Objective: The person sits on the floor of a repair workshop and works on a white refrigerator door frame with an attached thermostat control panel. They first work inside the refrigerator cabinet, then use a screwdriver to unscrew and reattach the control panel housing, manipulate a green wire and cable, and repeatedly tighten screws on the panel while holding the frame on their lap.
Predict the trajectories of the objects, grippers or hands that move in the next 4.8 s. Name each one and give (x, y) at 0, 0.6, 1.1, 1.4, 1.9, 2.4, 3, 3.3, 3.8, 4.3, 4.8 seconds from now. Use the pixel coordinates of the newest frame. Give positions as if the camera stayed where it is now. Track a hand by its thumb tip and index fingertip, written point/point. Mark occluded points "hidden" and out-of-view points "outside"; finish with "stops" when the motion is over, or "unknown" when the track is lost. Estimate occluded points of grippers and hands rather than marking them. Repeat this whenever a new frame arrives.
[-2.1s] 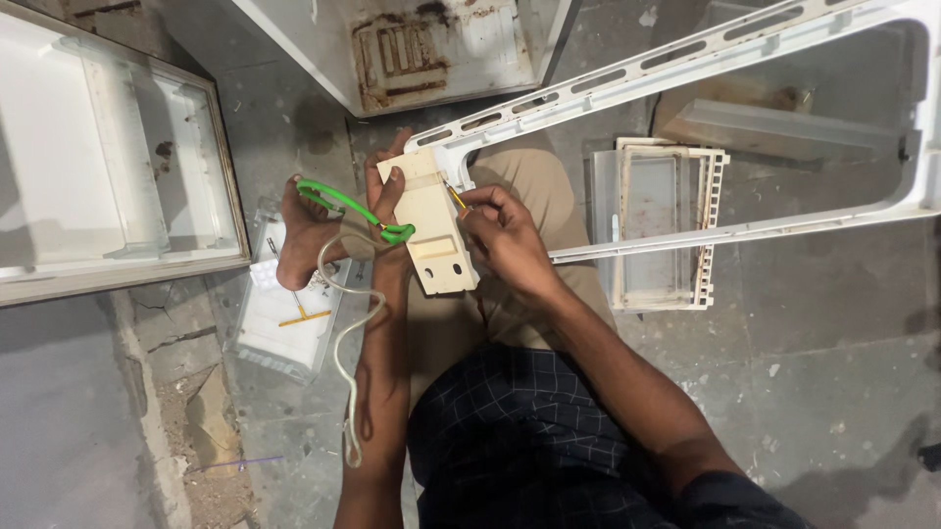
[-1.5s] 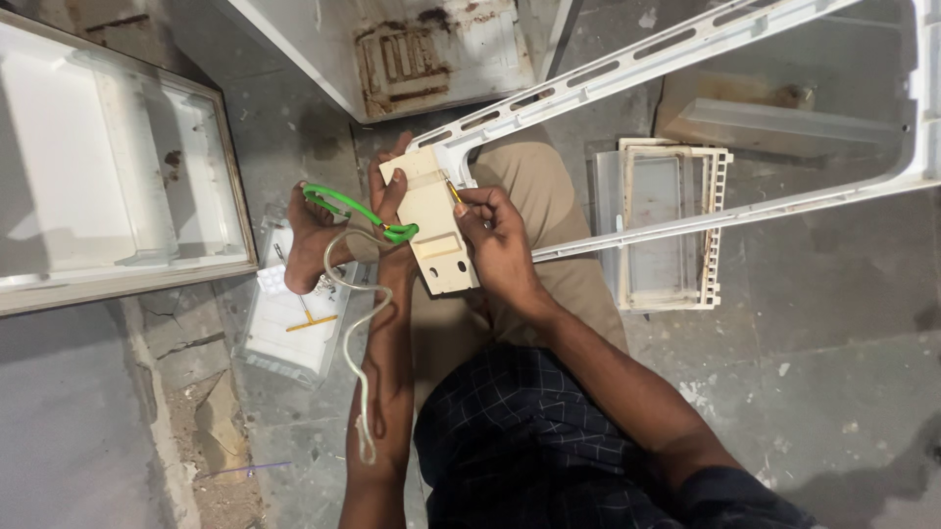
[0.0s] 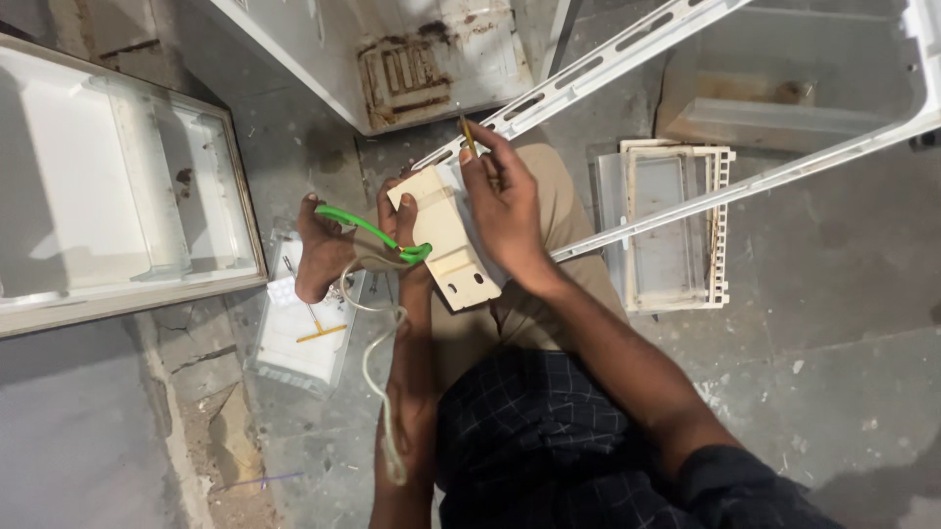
white plastic frame with cream control panel and wires: (617, 147) (626, 156) (621, 155) (613, 153) (600, 159) (588, 160) (575, 169) (570, 170) (557, 178) (565, 171) (606, 161)
small yellow screwdriver: (472, 147) (472, 218) (456, 183) (458, 170) (457, 153) (488, 160) (537, 141) (518, 139) (471, 120) (531, 109) (490, 151)
left hand: (407, 198)/(402, 181) (406, 196)/(405, 178) (407, 194)/(404, 175) (409, 188)/(407, 169) (417, 178)/(413, 162) (425, 182)/(407, 152) (491, 184)/(453, 129) (498, 181)/(468, 138) (486, 168)/(478, 131) (448, 155)/(416, 135) (424, 175)/(428, 186)
right hand: (465, 164)/(464, 135) (482, 227)/(476, 207) (438, 187)/(455, 178) (445, 176)/(456, 181) (454, 157)/(458, 182) (460, 167)/(464, 177) (505, 157)/(513, 170) (486, 167)/(499, 181) (453, 156)/(462, 161) (506, 112)/(494, 111) (467, 161)/(462, 155)

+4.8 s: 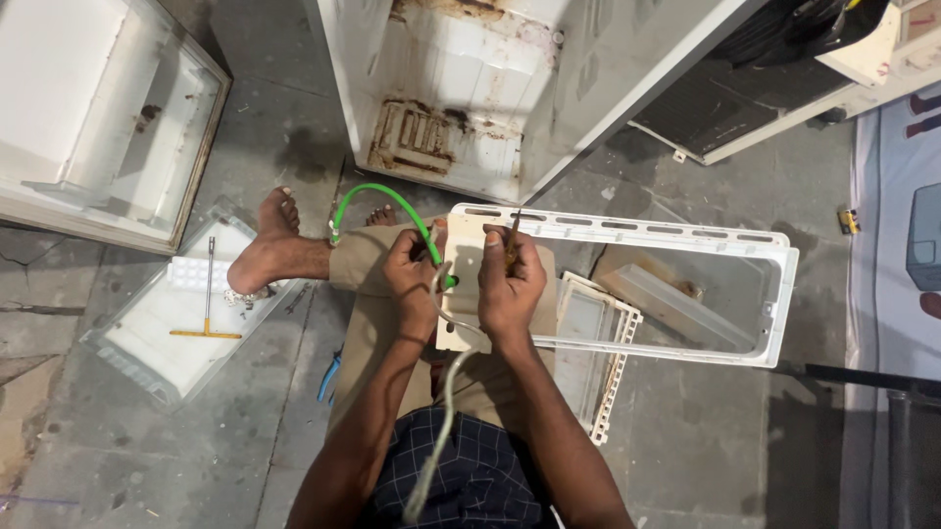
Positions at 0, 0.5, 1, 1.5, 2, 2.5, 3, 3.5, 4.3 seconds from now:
small yellow screwdriver: (513, 240) (498, 239) (500, 239) (496, 236) (512, 225) (509, 321) (541, 439) (496, 436) (419, 430)
left hand: (441, 233)/(438, 243) (413, 227)/(437, 229) (381, 218)/(410, 233) (419, 320)/(408, 268) (398, 225)/(428, 230) (411, 232)/(435, 208) (399, 239)/(418, 209) (393, 234)/(414, 207) (401, 250)/(430, 224)
right hand: (492, 239)/(487, 232) (477, 238)/(473, 229) (480, 235)/(476, 226) (475, 235)/(471, 227) (504, 227)/(487, 230) (457, 360)/(468, 279) (619, 391)/(518, 383) (555, 387)/(520, 425) (543, 360)/(484, 384)

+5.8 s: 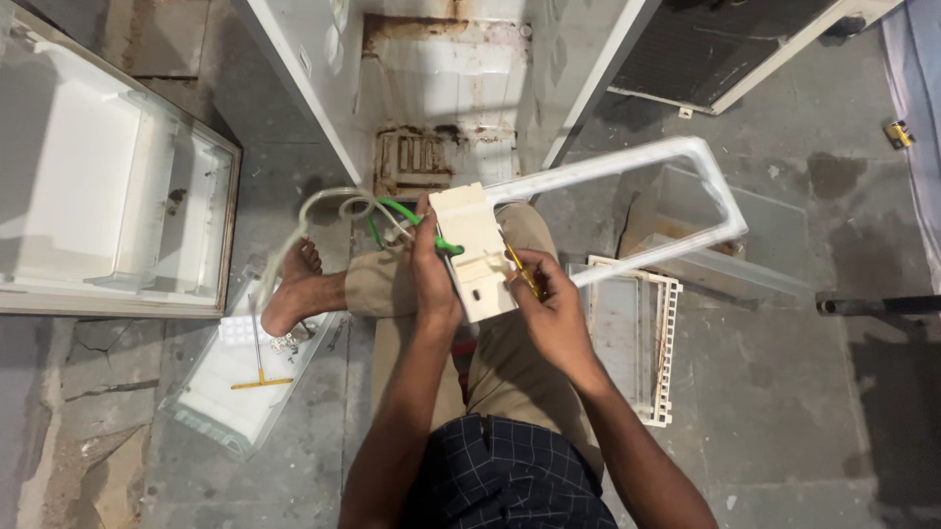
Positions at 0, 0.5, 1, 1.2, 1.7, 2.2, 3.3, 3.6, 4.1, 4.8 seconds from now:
white plastic frame with cream control panel and wires: (566, 235) (541, 233) (544, 232) (544, 230) (537, 231) (541, 233) (523, 227) stops
small yellow screwdriver: (522, 272) (539, 294) (519, 328) (513, 324) (493, 316) (492, 316) (482, 308) (482, 294) (482, 293) (497, 295)
left hand: (426, 216)/(429, 192) (470, 258)/(433, 220) (464, 257)/(425, 225) (458, 254)/(420, 223) (448, 245)/(413, 214) (452, 247)/(417, 217) (473, 265)/(490, 233) (459, 297)/(495, 233) (460, 295)/(496, 240) (475, 298)/(505, 250)
right hand: (510, 278)/(508, 256) (504, 303)/(518, 270) (523, 338)/(521, 319) (513, 338)/(512, 318) (505, 314)/(493, 312) (492, 331)/(499, 323) (490, 311)/(491, 298) (489, 307)/(486, 296) (489, 307)/(485, 300) (493, 306)/(498, 299)

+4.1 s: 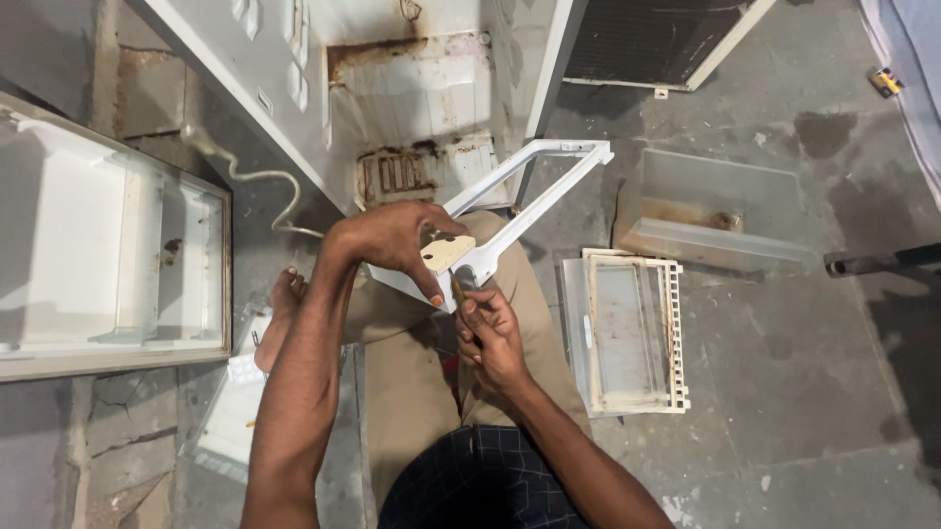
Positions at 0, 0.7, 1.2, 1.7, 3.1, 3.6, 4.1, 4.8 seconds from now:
small yellow screwdriver: (460, 295) (477, 296) (474, 288) (484, 284) (484, 282) (492, 271) (536, 281) (481, 264)
left hand: (433, 301)/(465, 240) (447, 302)/(475, 249) (451, 301)/(477, 242) (451, 304)/(475, 253) (445, 305)/(473, 251) (450, 306)/(474, 255) (459, 323)/(493, 256) (419, 296)/(379, 299)
right hand: (469, 308)/(465, 303) (473, 308)/(478, 299) (477, 307)/(480, 304) (488, 294)/(493, 292) (483, 291)/(488, 282) (490, 277)/(493, 261) (544, 288)/(543, 287) (483, 279)/(487, 267)

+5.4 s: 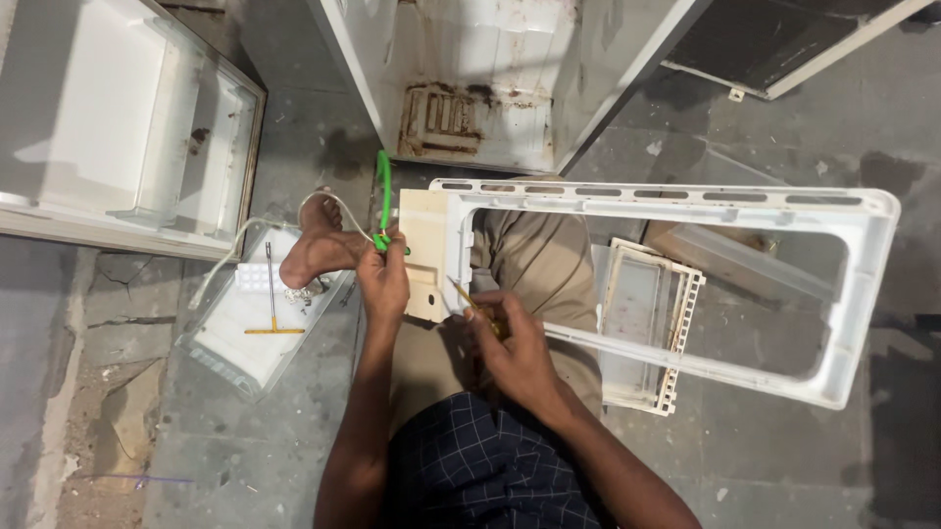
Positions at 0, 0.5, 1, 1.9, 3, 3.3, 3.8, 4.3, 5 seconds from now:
white plastic frame with cream control panel and wires: (617, 279) (601, 276) (609, 296) (612, 354) (591, 354) (579, 353) (592, 354) stops
small yellow screwdriver: (479, 312) (518, 335) (576, 322) (610, 310) (588, 283) (566, 291) (590, 277) (580, 290) (616, 269)
left hand: (399, 237)/(402, 229) (369, 264)/(372, 253) (418, 256)/(404, 234) (540, 329)/(485, 256) (539, 312)/(511, 234) (541, 303)/(504, 226) (547, 311)/(518, 215) (538, 315)/(507, 218) (548, 311)/(516, 214)
right hand: (473, 315)/(474, 299) (499, 334)/(501, 318) (560, 327)/(566, 302) (621, 323)/(602, 314) (577, 294)/(597, 290) (564, 296)/(563, 298) (594, 298)/(584, 283) (583, 307)/(586, 295) (606, 288)/(601, 273)

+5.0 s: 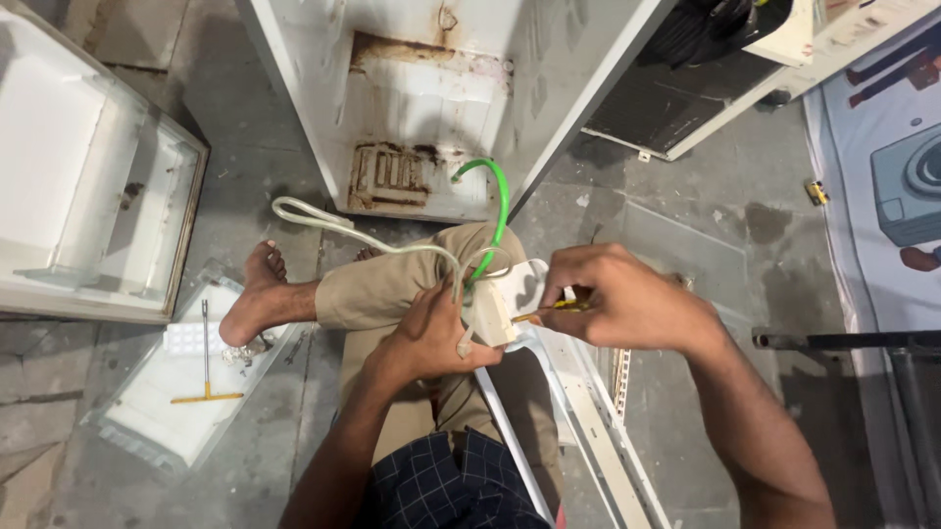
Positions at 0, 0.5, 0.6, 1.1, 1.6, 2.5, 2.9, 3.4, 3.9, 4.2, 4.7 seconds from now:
white plastic frame with cream control panel and wires: (547, 389) (550, 396) (546, 394) (545, 396) (542, 400) (547, 404) (567, 405) (566, 416) (543, 401) (552, 384) (594, 241)
small yellow screwdriver: (556, 306) (561, 301) (556, 298) (535, 300) (529, 285) (524, 288) (535, 299) (550, 257) (564, 217) (606, 298) (527, 361)
left hand: (499, 353)/(464, 263) (493, 362)/(472, 268) (492, 363)/(468, 266) (490, 358)/(460, 271) (490, 363)/(452, 272) (490, 367)/(458, 270) (520, 371)/(487, 285) (522, 359)/(495, 277) (496, 349)/(463, 283) (485, 312)/(441, 262) (471, 231)/(394, 195)
right hand: (549, 323)/(543, 311) (549, 308)/(553, 301) (548, 303)/(548, 295) (526, 306)/(535, 299) (519, 298)/(527, 292) (512, 306)/(491, 292) (580, 317)/(554, 296) (552, 298)/(547, 292) (559, 240)/(542, 213) (605, 318)/(585, 284) (514, 367)/(503, 338)

